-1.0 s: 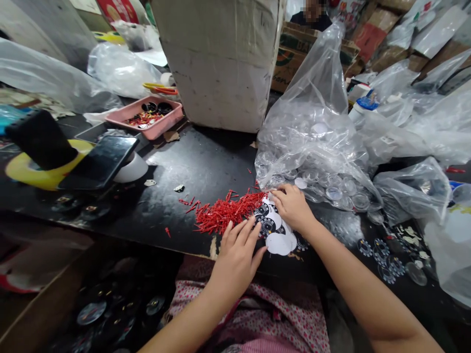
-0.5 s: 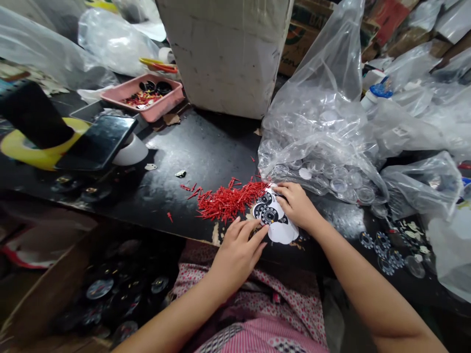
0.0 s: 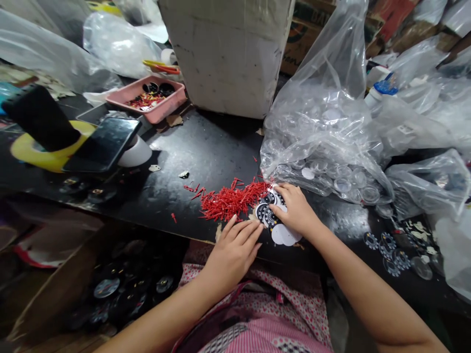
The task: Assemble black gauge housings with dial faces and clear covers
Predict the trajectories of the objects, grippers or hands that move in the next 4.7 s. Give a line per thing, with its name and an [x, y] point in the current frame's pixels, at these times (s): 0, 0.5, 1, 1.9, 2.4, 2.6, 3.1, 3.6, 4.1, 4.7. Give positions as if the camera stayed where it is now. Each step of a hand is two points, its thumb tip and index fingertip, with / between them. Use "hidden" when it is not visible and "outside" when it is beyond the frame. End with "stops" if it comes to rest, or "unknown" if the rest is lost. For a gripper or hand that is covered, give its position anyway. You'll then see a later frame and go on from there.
pile of black-and-white dial faces: [275, 216] [279, 219] [288, 224] [306, 227] [306, 219] [308, 224] [299, 225] [303, 227] [300, 220] [302, 225]
left hand: [257, 241]/[262, 225] [270, 232]/[270, 215] [268, 215]/[272, 204] [297, 225]/[290, 201] [307, 210]/[308, 195] [307, 205]/[309, 194] [305, 276]/[313, 289] [306, 209]/[305, 202] [303, 209]/[303, 198] [295, 236]/[294, 231]
right hand: [269, 204]/[272, 187] [269, 209]/[271, 193] [281, 217]/[276, 203] [309, 241]/[318, 207] [294, 233]/[309, 200] [293, 235]/[307, 201] [293, 224]/[303, 199] [294, 222]/[307, 198] [294, 218]/[304, 197] [298, 217]/[301, 199]

